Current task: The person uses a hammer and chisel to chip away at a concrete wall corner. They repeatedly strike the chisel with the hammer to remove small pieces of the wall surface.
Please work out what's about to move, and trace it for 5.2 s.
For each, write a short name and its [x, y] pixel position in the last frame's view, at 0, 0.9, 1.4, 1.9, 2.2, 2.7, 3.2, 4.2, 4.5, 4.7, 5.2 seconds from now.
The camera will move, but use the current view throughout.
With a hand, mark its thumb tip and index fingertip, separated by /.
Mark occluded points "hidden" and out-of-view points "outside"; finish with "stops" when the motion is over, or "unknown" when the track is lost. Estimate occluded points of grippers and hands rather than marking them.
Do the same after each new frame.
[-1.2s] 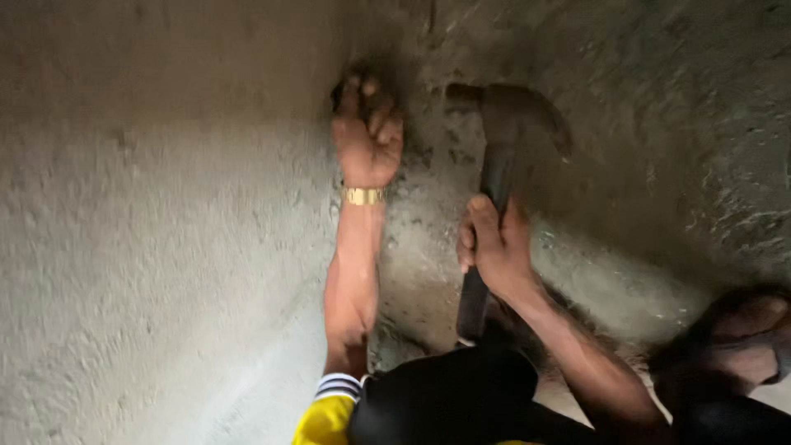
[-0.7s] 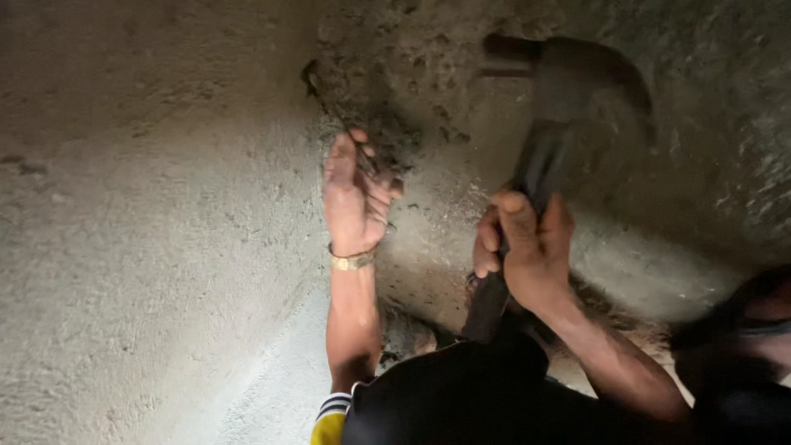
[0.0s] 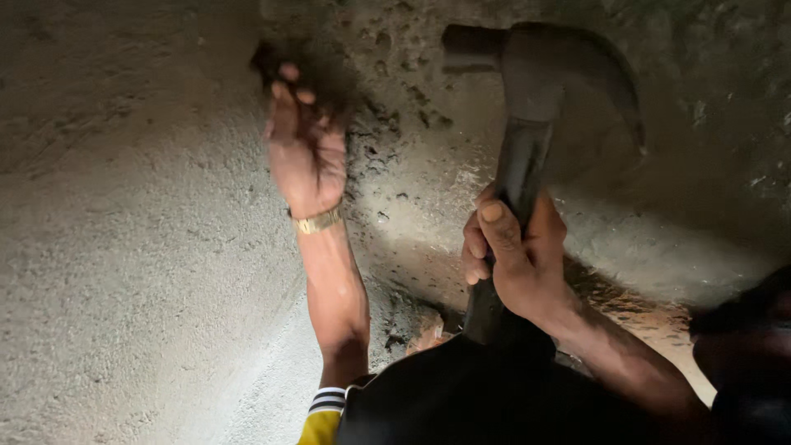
black claw hammer: [522, 161] [602, 286] [593, 290] [562, 273] [458, 178] [538, 150] [494, 155] [545, 248] [430, 187] [618, 279] [528, 198]
thin metal chisel: [287, 87] [301, 62] [306, 54] [302, 66] [298, 62] [343, 129] [308, 96] [305, 91] [302, 117] [302, 98] [294, 114]
left hand: [282, 92]/[288, 75] [284, 59]/[291, 41] [289, 52]/[298, 33] [285, 52]/[292, 35] [280, 51]/[290, 35] [324, 128]/[349, 119] [301, 99]/[317, 81] [292, 81]/[308, 71] [303, 106]/[304, 80] [290, 91]/[307, 87] [281, 107]/[298, 104]
right hand: [491, 216]/[480, 208] [484, 275]/[444, 252] [498, 262]/[468, 244] [467, 226]/[469, 246] [410, 193]/[426, 243] [535, 206]/[482, 189] [477, 201]/[476, 152] [517, 269]/[461, 241] [419, 215]/[429, 214] [560, 268]/[542, 285] [491, 232]/[480, 222]

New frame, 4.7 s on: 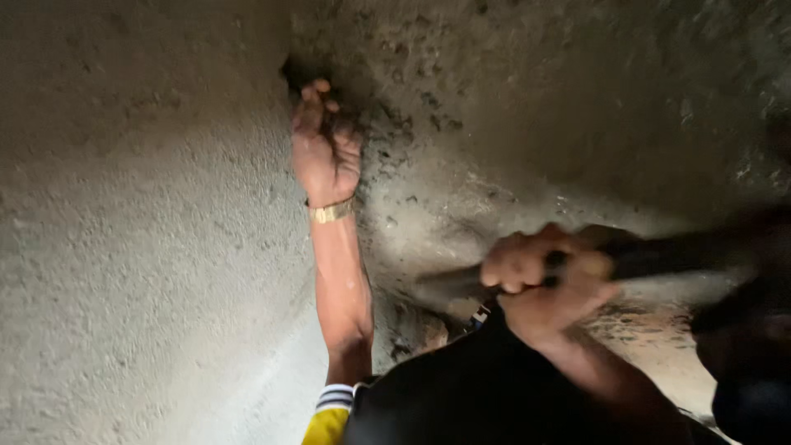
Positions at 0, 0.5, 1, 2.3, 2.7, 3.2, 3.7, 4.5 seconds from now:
black claw hammer: [630, 260] [539, 191] [544, 180] [427, 174] [542, 234] [605, 196] [537, 187] [510, 159]
thin metal chisel: [321, 100] [312, 116] [338, 90] [328, 88] [321, 90] [326, 109] [328, 93] [325, 78]
left hand: [309, 94]/[327, 90] [300, 109]/[317, 106] [326, 94]/[354, 95] [319, 94]/[332, 85] [316, 93]/[332, 82] [316, 109]/[334, 100] [329, 95]/[342, 95] [317, 84]/[321, 67]
right hand: [574, 251]/[555, 270] [504, 224]/[492, 215] [520, 213]/[506, 208] [412, 208]/[418, 231] [489, 235]/[479, 239] [559, 225]/[521, 227] [482, 215]/[479, 220] [466, 190]/[465, 203]

